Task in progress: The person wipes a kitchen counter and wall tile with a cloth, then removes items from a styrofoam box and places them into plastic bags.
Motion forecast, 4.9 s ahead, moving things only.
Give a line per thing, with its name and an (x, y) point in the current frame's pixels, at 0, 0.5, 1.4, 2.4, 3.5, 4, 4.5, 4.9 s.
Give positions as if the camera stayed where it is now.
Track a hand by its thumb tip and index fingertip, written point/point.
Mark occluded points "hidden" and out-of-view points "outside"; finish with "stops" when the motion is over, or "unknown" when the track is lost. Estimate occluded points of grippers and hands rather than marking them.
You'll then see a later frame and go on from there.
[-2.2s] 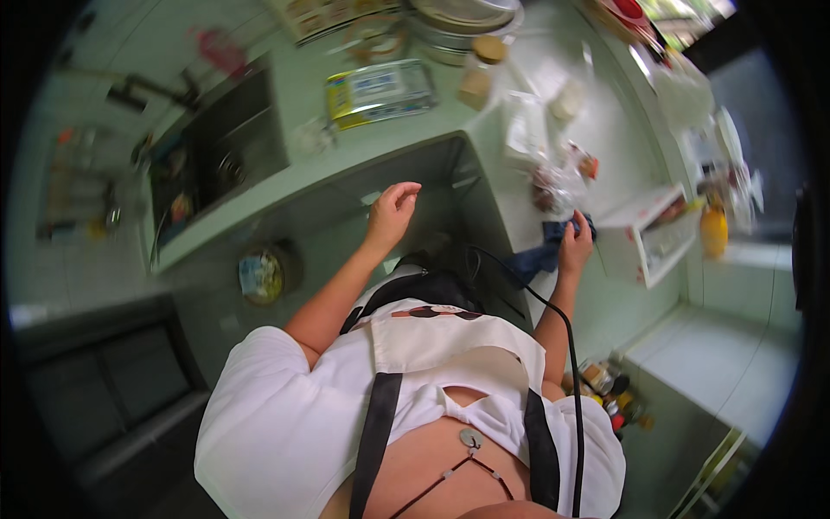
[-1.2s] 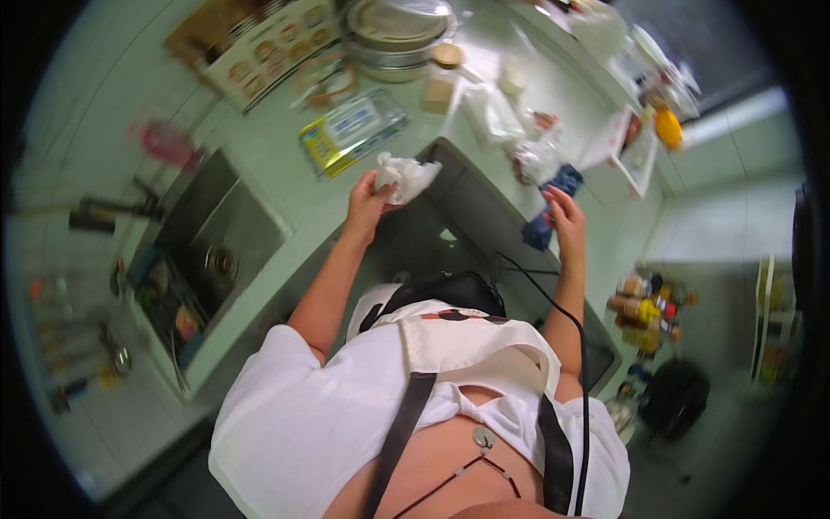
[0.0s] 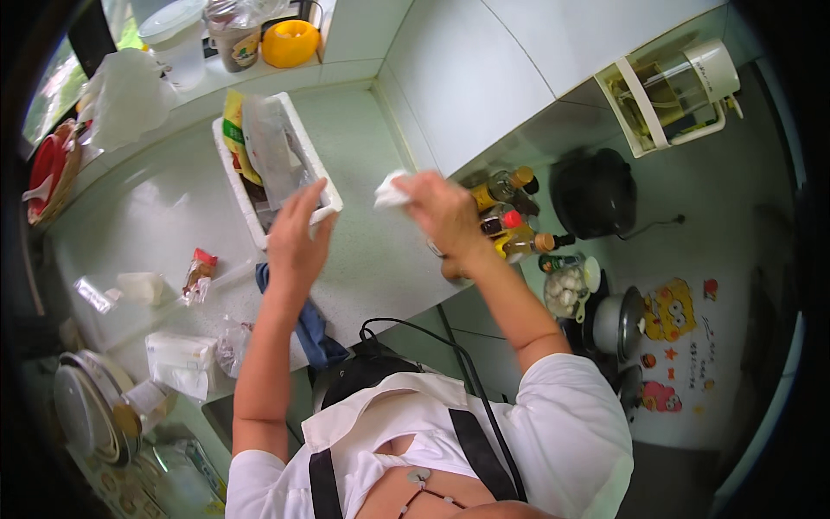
white cleaning wipe: (393, 191) (452, 139) (468, 120) (491, 77) (417, 78) (379, 76) (385, 109) (409, 167)
left hand: (327, 212)/(322, 182) (321, 191)/(322, 180) (322, 191)/(322, 182) (319, 189)/(320, 179) (316, 190)/(316, 181) stops
right hand: (406, 199)/(402, 180) (464, 167)/(458, 149) (483, 149)/(475, 130) (504, 96)/(500, 77) (432, 99)/(428, 79) (386, 94)/(386, 76) (386, 125)/(391, 112) (415, 187)/(415, 169)

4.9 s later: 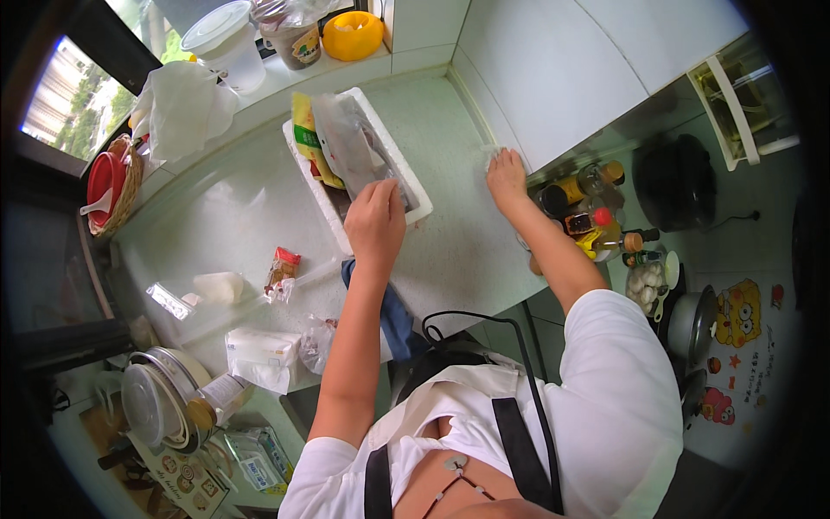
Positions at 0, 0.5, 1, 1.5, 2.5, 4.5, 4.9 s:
white cleaning wipe: (490, 158) (419, 101) (368, 93) (388, 81) (405, 42) outside outside
right hand: (497, 178)/(496, 159) (427, 106)/(425, 94) (374, 100)/(367, 97) (393, 72)/(396, 71) (398, 44)/(414, 35) outside outside

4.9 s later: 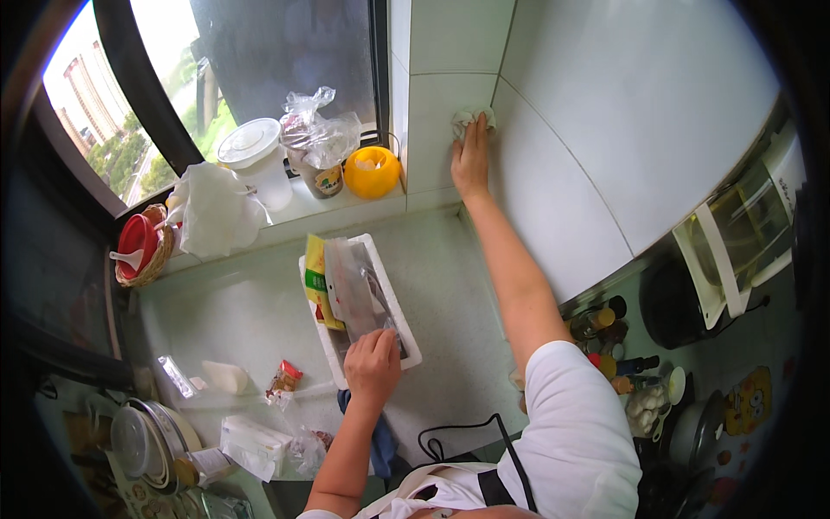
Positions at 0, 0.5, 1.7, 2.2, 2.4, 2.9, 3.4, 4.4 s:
white cleaning wipe: (471, 122) (478, 110) (439, 58) (427, 90) (475, 56) (643, 127) (639, 113) (598, 70)
right hand: (458, 137)/(470, 115) (459, 113)/(481, 98) (422, 77)/(445, 42) (422, 113)/(430, 75) (451, 83)/(472, 45) (603, 176)/(632, 124) (633, 154)/(635, 109) (616, 90)/(606, 48)

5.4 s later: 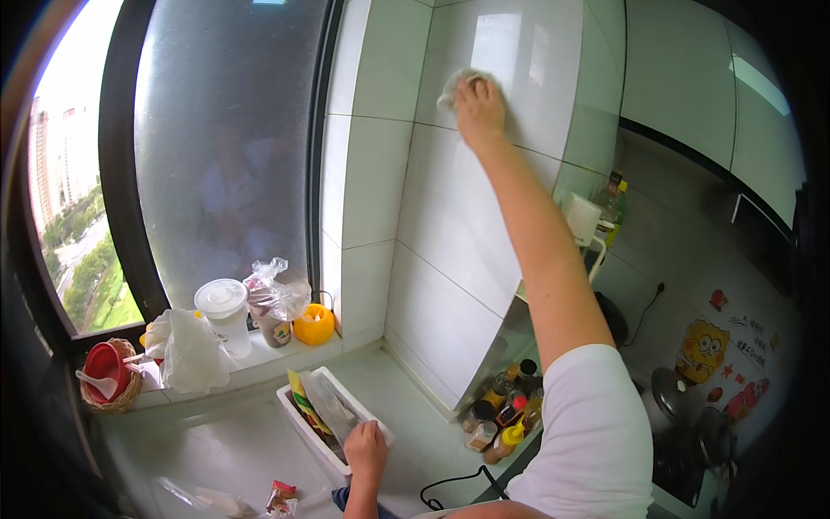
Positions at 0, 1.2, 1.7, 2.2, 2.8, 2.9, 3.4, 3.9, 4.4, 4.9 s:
white cleaning wipe: (464, 88) (395, 389) (405, 446) (385, 432) (333, 377) (329, 373) (370, 355) stops
white styrofoam box: (335, 418) (346, 435) (375, 454) (329, 426) (333, 425) stops
left hand: (375, 429)/(375, 427) (363, 457)/(361, 450) (369, 455)/(363, 446) (364, 466)/(354, 457) (373, 467)/(361, 460) (373, 465)/(360, 459) (373, 464)/(360, 458) (372, 466)/(362, 457) (375, 446)/(367, 440) unknown
right hand: (465, 102)/(463, 86) (411, 388)/(398, 384) (414, 441)/(404, 438) (394, 440)/(385, 433) (336, 394)/(327, 385) (330, 390)/(321, 381) (366, 365)/(365, 359) (366, 365)/(366, 361) (380, 365)/(372, 357) (375, 369)/(365, 357)

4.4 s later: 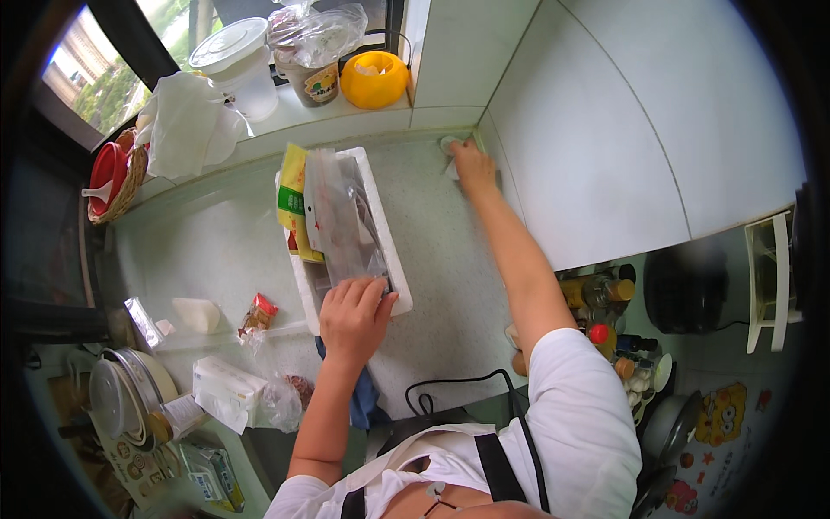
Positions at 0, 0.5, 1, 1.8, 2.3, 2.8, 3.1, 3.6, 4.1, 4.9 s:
white cleaning wipe: (453, 153) (457, 144) (464, 141) (485, 231) (443, 380) (443, 380) (446, 375) (471, 365) (454, 373) (444, 394)
white styrofoam box: (346, 237) (347, 238) (348, 238) (340, 248) (334, 268) (340, 270) (347, 247) (362, 265) (377, 305) (381, 323)
bunch of clear plastic bags with a yellow packet: (329, 211) (329, 211) (329, 211) (329, 211) (329, 211) (329, 211) (329, 211) (329, 211) (329, 211) (379, 241)
right hand: (461, 162)/(454, 148) (453, 164)/(446, 143) (457, 160)/(463, 140) (478, 232)/(482, 213) (455, 337)/(444, 310) (460, 342)/(457, 310) (462, 329)/(460, 315) (466, 312)/(466, 305) (446, 334)/(448, 314) (465, 334)/(469, 319)

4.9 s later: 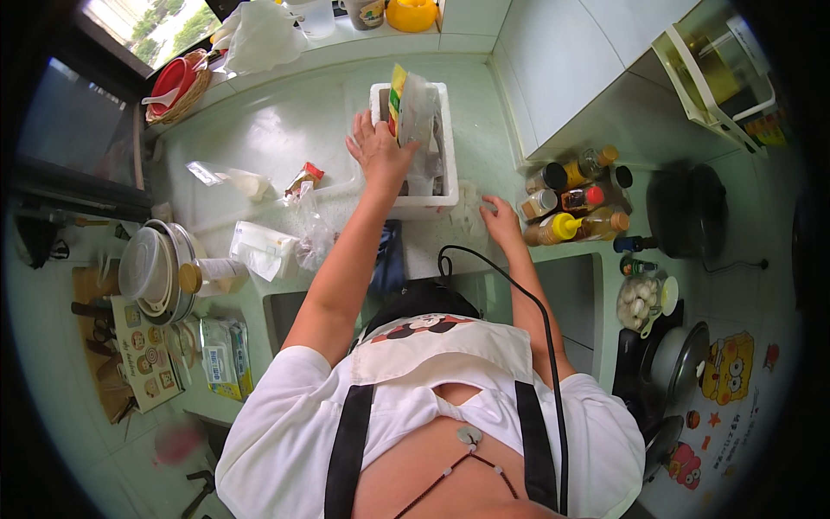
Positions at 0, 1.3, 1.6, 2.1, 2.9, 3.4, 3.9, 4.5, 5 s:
white styrofoam box: (415, 151) (415, 151) (416, 154) (418, 159) (411, 144) (409, 146) (415, 143) (436, 121) (406, 140)
bunch of clear plastic bags with a yellow packet: (412, 114) (409, 103) (413, 108) (410, 86) (266, 186) (244, 242) (277, 213) (287, 192) (299, 191)
small clear bag of dark spices: hidden (417, 183) (417, 183) (417, 183) (417, 183) (417, 183) (405, 182) (421, 146) (423, 127)
left hand: (410, 141)/(385, 125) (392, 102)/(386, 106) (392, 108)/(389, 111) (385, 85)/(384, 85) (236, 202)/(224, 193) (221, 269)/(208, 259) (255, 238)/(243, 226) (267, 216)/(263, 208) (275, 210)/(270, 202)
right hand: (481, 209)/(485, 199) (455, 215)/(465, 166) (459, 218)/(457, 186) (456, 212)/(457, 183) (443, 207)/(441, 185) (451, 191)/(449, 168) (422, 185)/(408, 165) (434, 151)/(427, 137) (451, 115)/(441, 83)

